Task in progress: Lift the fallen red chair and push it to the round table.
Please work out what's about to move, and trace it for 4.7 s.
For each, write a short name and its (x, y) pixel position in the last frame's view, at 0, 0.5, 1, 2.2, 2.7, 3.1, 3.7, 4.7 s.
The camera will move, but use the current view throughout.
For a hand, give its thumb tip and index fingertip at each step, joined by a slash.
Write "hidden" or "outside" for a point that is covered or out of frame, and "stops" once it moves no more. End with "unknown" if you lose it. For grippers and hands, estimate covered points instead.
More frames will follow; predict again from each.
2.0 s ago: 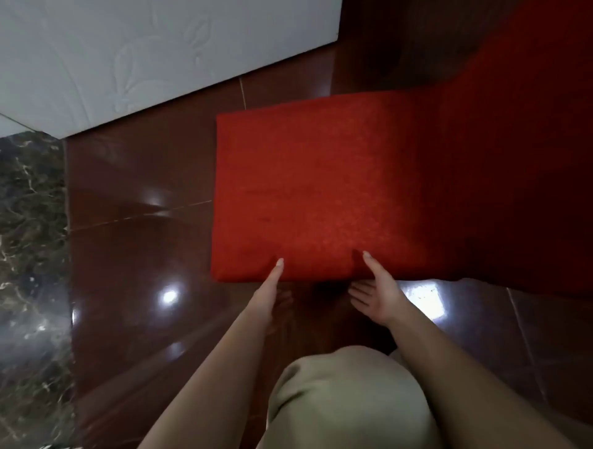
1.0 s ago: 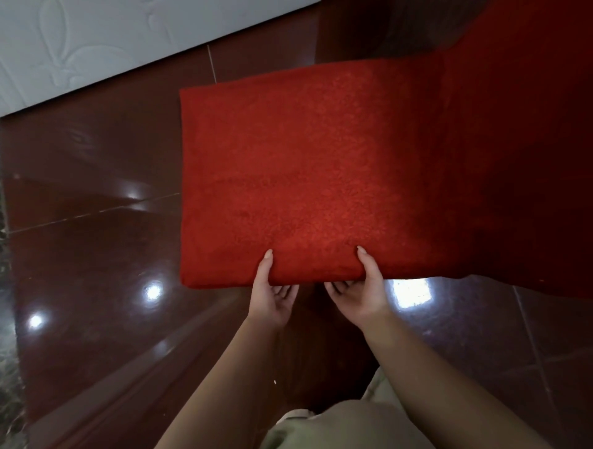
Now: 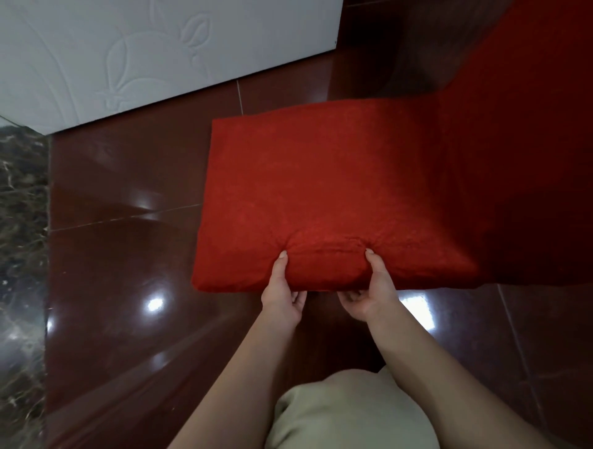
red fabric-covered chair with black legs: (417, 190) (450, 157) (491, 116) outside outside outside outside (530, 89)
left hand: (290, 249)/(290, 269) (291, 215)/(288, 244) (295, 164)/(300, 207) outside/(270, 6) outside/(276, 56) outside/(278, 51) outside/(266, 58) (273, 10)/(244, 68)
right hand: (359, 246)/(355, 265) (374, 204)/(367, 232) (398, 141)/(397, 188) outside/(432, 45) (397, 2)/(382, 40) outside/(381, 10) outside/(392, 20) (342, 7)/(364, 57)

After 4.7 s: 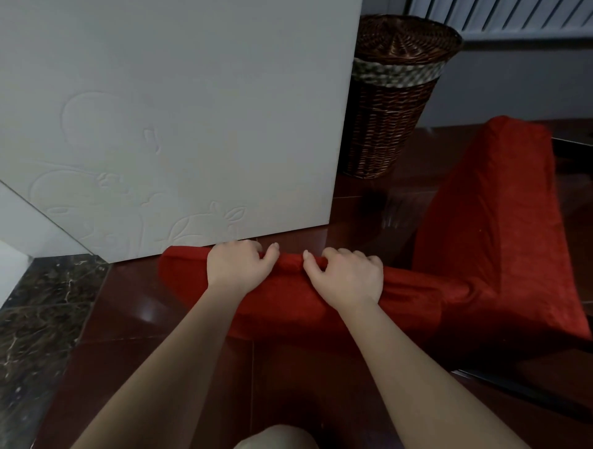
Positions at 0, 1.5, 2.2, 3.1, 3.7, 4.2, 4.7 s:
red fabric-covered chair with black legs: (426, 292) (430, 330) (430, 343) (347, 366) (319, 362) (308, 362) (349, 373)
left hand: (276, 241)/(257, 261) (276, 291)/(251, 318) (271, 307)/(246, 339) (99, 330)/(138, 333) (135, 342)/(157, 326) (137, 340)/(166, 344) (105, 352)/(156, 349)
right hand: (308, 251)/(325, 265) (313, 289)/(337, 320) (313, 304)/(333, 339) (149, 329)/(200, 322) (142, 338)/(189, 346) (138, 337)/(176, 355) (127, 347)/(188, 361)

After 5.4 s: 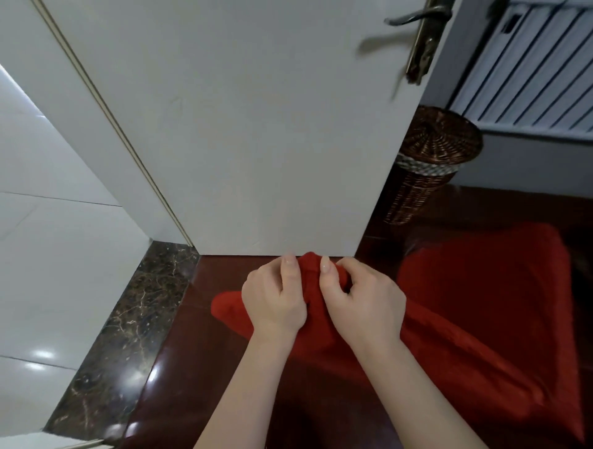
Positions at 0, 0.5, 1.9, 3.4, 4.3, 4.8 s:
red fabric-covered chair with black legs: (445, 338) outside outside outside outside outside
left hand: (284, 250)/(298, 284) (421, 119)/(413, 181) outside outside outside (560, 178)/(550, 172)
right hand: (328, 256)/(331, 280) (505, 136)/(455, 209) outside outside (589, 161)/outside (583, 201)/outside

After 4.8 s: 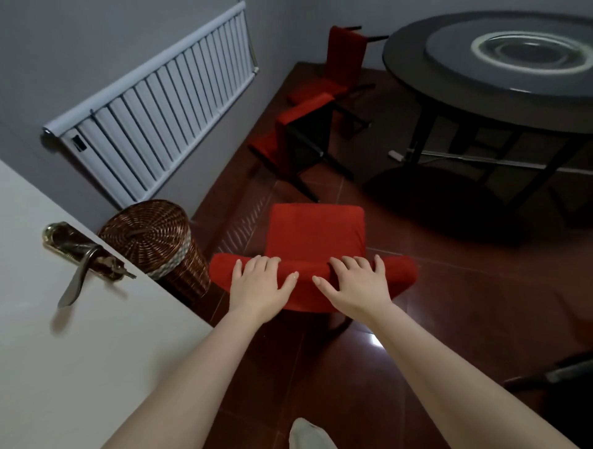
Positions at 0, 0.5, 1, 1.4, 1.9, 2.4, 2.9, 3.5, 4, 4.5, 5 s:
red fabric-covered chair with black legs: (313, 259) (312, 256) (309, 251) (337, 252) (350, 254) (364, 286) (364, 286) (364, 286) hidden hidden hidden
left hand: (295, 270)/(277, 256) (286, 262)/(274, 258) (285, 254)/(276, 268) (336, 268)/(328, 280) (334, 253)/(330, 253) (227, 213)/(220, 183) (200, 131)/(193, 93) (211, 90)/(205, 59) (218, 68)/(214, 46) (214, 48)/(212, 37) (218, 44)/(217, 44)
right hand: (315, 274)/(331, 259) (315, 264)/(336, 272) (324, 260)/(345, 276) (376, 257)/(394, 271) (390, 254)/(404, 264) (291, 194)/(296, 163) (224, 129)/(232, 91) (229, 87)/(229, 56) (238, 70)/(239, 51) (224, 52)/(231, 35) (232, 57)/(241, 47)

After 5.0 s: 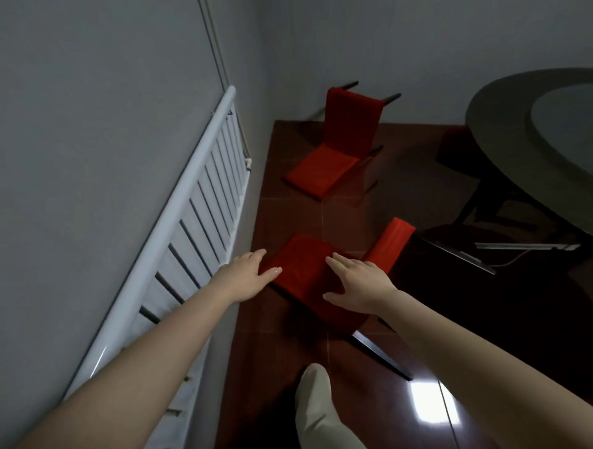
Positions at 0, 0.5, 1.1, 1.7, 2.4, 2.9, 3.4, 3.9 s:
red fabric-covered chair with black legs: (343, 273) (343, 273) (343, 273) (343, 273) (343, 273) (326, 273) stops
left hand: (282, 266)/(264, 245) (283, 224)/(272, 221) (284, 222)/(275, 232) (291, 270)/(286, 283) (290, 279)/(285, 290) (291, 280)/(290, 287) (292, 278)/(289, 286) (294, 271)/(290, 279)
right hand: (323, 293)/(327, 250) (306, 242)/(320, 224) (307, 234)/(317, 248) (308, 278)/(307, 290) (306, 288)/(303, 295) (306, 290)/(304, 293) (308, 288)/(303, 290) (312, 279)/(305, 283)

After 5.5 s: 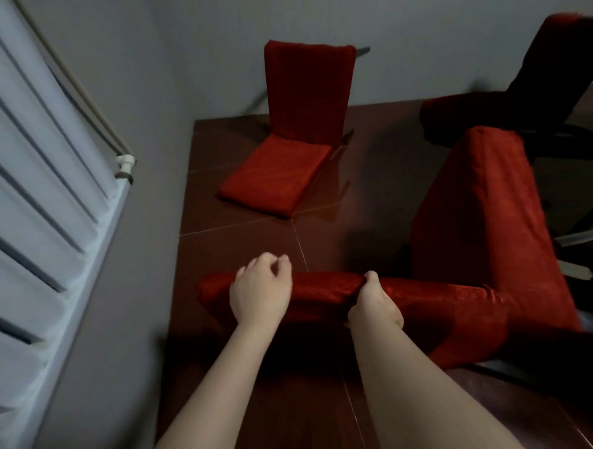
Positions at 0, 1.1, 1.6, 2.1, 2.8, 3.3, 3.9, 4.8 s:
red fabric-covered chair with black legs: (445, 292) (433, 278) (451, 301) (466, 326) (497, 418) (487, 413) outside outside
left hand: (286, 256)/(284, 273) (303, 258)/(286, 274) (323, 298)/(299, 316) (333, 332)/(307, 336) (307, 367)/(284, 370) (312, 393)/(288, 394) (195, 394)/(212, 407) (178, 419)/(191, 409)
right hand: (366, 269)/(365, 288) (351, 250)/(358, 272) (372, 276)/(385, 300) (385, 300)/(396, 325) (373, 353)/(385, 383) (379, 365)/(390, 391) (244, 391)/(263, 383) (178, 427)/(223, 437)

